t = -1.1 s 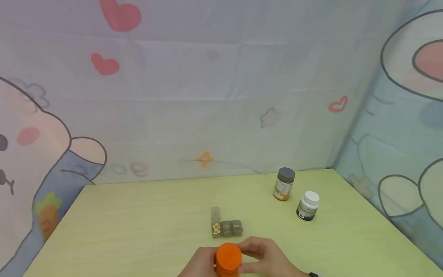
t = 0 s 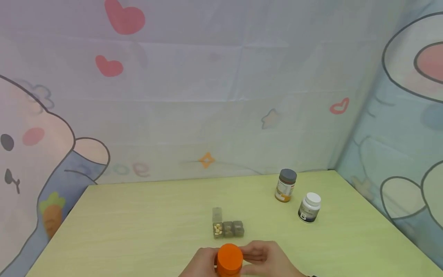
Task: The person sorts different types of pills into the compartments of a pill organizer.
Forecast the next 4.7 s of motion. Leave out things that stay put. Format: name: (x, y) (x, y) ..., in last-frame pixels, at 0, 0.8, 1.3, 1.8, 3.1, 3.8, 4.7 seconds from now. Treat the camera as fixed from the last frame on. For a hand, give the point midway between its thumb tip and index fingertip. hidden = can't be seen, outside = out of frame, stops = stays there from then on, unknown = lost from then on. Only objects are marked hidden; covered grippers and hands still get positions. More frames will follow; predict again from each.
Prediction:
left hand: (247, 255) (245, 259) (246, 258) (246, 258) (244, 260) (233, 249) (222, 223)
right hand: (242, 248) (231, 245) stops

